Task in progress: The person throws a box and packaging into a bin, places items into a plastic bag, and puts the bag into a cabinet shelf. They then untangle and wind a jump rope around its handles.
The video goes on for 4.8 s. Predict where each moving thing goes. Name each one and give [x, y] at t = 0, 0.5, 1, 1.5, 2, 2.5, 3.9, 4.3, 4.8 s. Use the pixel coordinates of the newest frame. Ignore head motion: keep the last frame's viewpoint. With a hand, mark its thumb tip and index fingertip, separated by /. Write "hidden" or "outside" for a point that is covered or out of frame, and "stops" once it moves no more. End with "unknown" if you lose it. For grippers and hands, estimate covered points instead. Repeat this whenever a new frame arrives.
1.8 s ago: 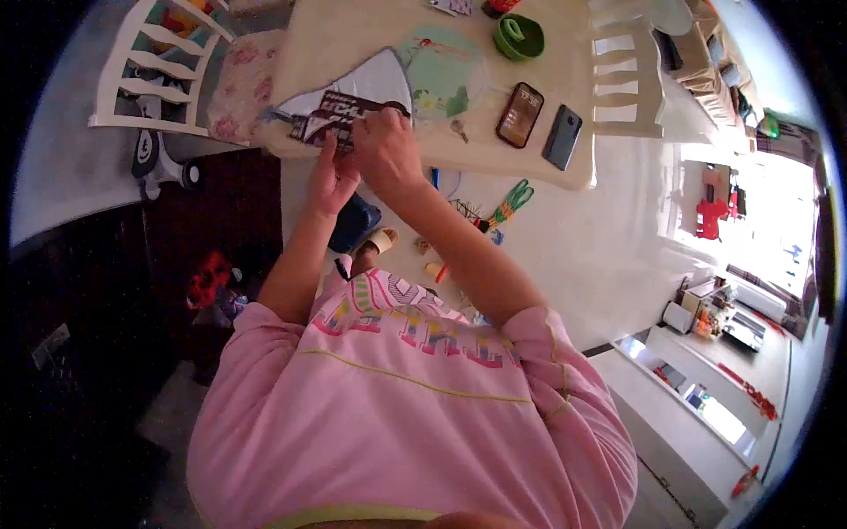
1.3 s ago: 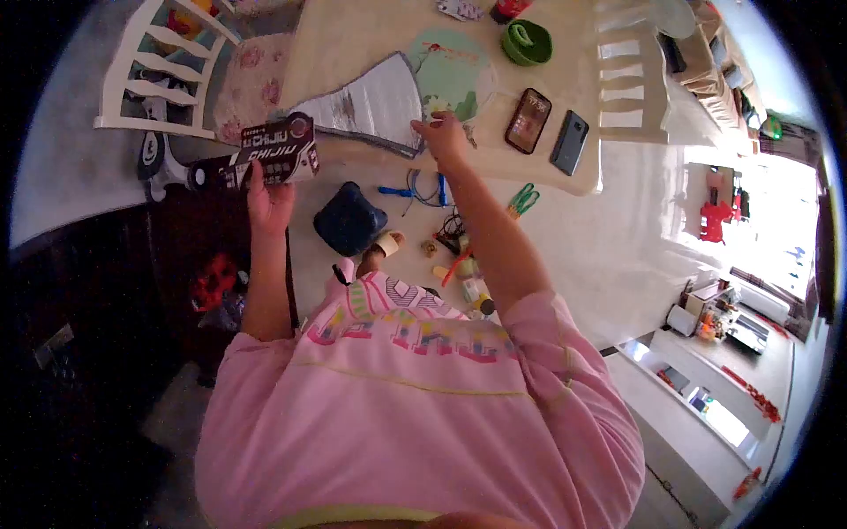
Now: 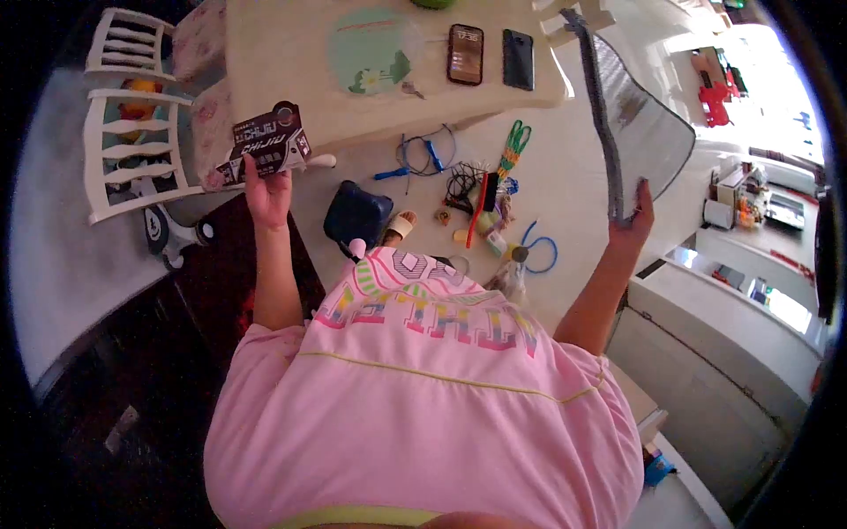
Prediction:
dark printed cardboard package: [269, 142] [350, 119] hidden hidden hidden hidden hidden hidden hidden
silver foil insulated bag: [633, 126] [736, 337] [713, 463] [742, 425] [750, 428] [728, 404] [735, 359] [736, 355] [721, 371]
left hand: [245, 157]/[255, 137] [300, 117]/[325, 100] unknown
right hand: [646, 184]/[636, 175] [707, 377]/[705, 364] [686, 493]/[688, 477] [731, 460]/[728, 446] [729, 459]/[730, 443] [718, 427]/[718, 410] [720, 378]/[721, 364] [721, 376]/[722, 360] [710, 404]/[708, 393]

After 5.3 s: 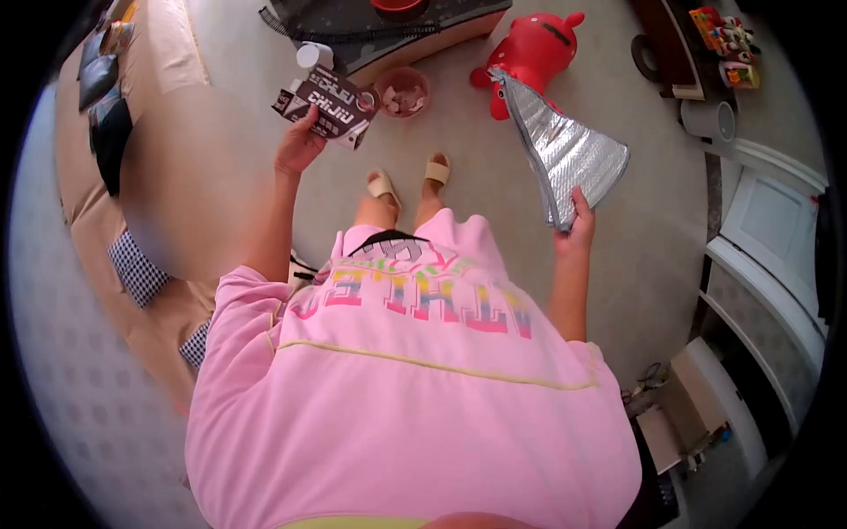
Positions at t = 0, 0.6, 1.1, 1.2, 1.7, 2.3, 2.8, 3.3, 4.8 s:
dark printed cardboard package: [330, 106] [370, 97] [380, 83] [366, 75] stops
silver foil insulated bag: [566, 149] [480, 219] [438, 155] [432, 142] [432, 120] [404, 94] [414, 104] [430, 114] [408, 109]
left hand: [309, 109]/[322, 99] [375, 94]/[381, 98] [355, 78]/[384, 85] [356, 79]/[390, 83] [363, 82]/[395, 85] [368, 98]/[378, 101] [374, 80]/[377, 82] [381, 90]/[390, 90] [379, 103]/[380, 92]
right hand: [577, 189]/[573, 179] [459, 244]/[473, 236] [415, 164]/[433, 160] [413, 150]/[428, 148] [400, 124]/[413, 120] [380, 108]/[390, 96] [390, 102]/[408, 90] [411, 106]/[420, 94] [403, 91]/[404, 89]

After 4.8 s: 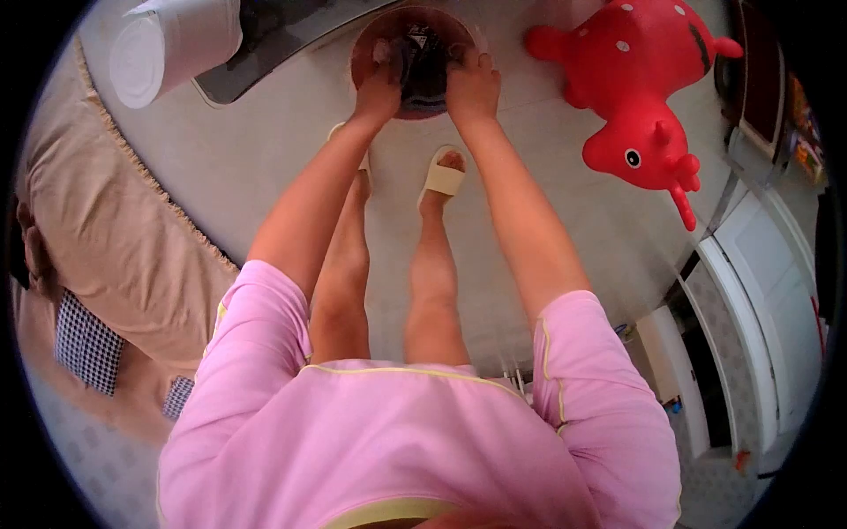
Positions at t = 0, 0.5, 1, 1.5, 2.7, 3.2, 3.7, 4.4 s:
silver foil insulated bag: [423, 77] [405, 70] stops
left hand: [396, 80]/[396, 58] [458, 69]/[457, 44] [446, 129]/[452, 80] unknown
right hand: [457, 74]/[455, 69] [449, 50]/[423, 39] [530, 95]/[459, 52] [669, 389]/[628, 297] [702, 513]/[741, 472] unknown

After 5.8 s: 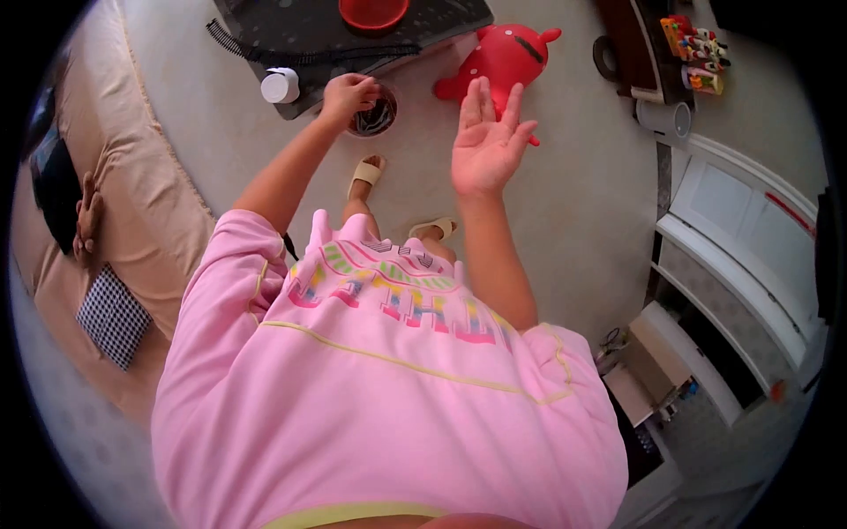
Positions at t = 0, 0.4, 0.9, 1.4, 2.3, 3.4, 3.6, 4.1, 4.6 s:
left hand: [373, 79]/[375, 83] [366, 100]/[361, 109] [411, 100]/[386, 101] [561, 372]/[571, 365] [561, 519]/[565, 522] [634, 470]/[636, 470] [647, 461]/[649, 461] [646, 457]/[647, 457] [648, 364]/[652, 359]
right hand: [543, 128]/[518, 87] [539, 180]/[528, 154] [509, 194]/[519, 174] [559, 344]/[576, 327] outside [616, 492]/[619, 492] [635, 477]/[636, 478] [636, 471]/[636, 472] [622, 448]/[622, 447]

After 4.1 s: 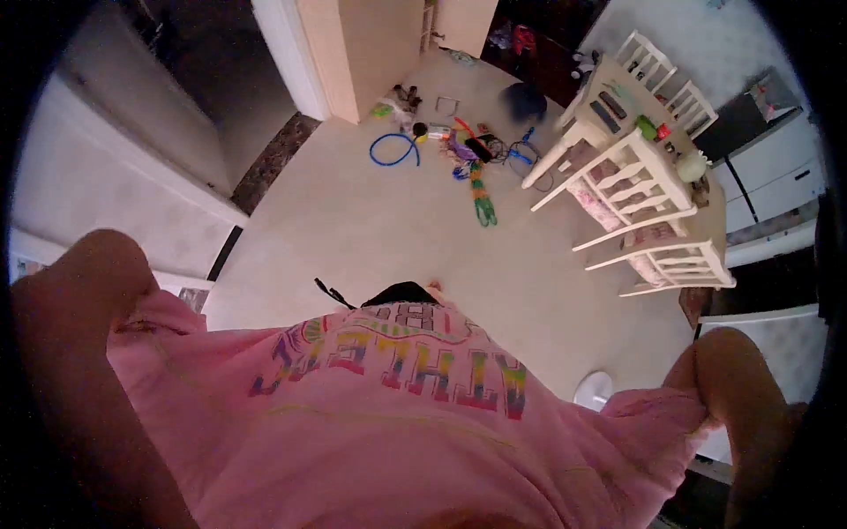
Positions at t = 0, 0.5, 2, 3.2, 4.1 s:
left hand: [402, 490]/[376, 478] [324, 169]/[312, 169] [443, 52]/[441, 53] [481, 45]/[483, 48] [444, 57]/[441, 59]

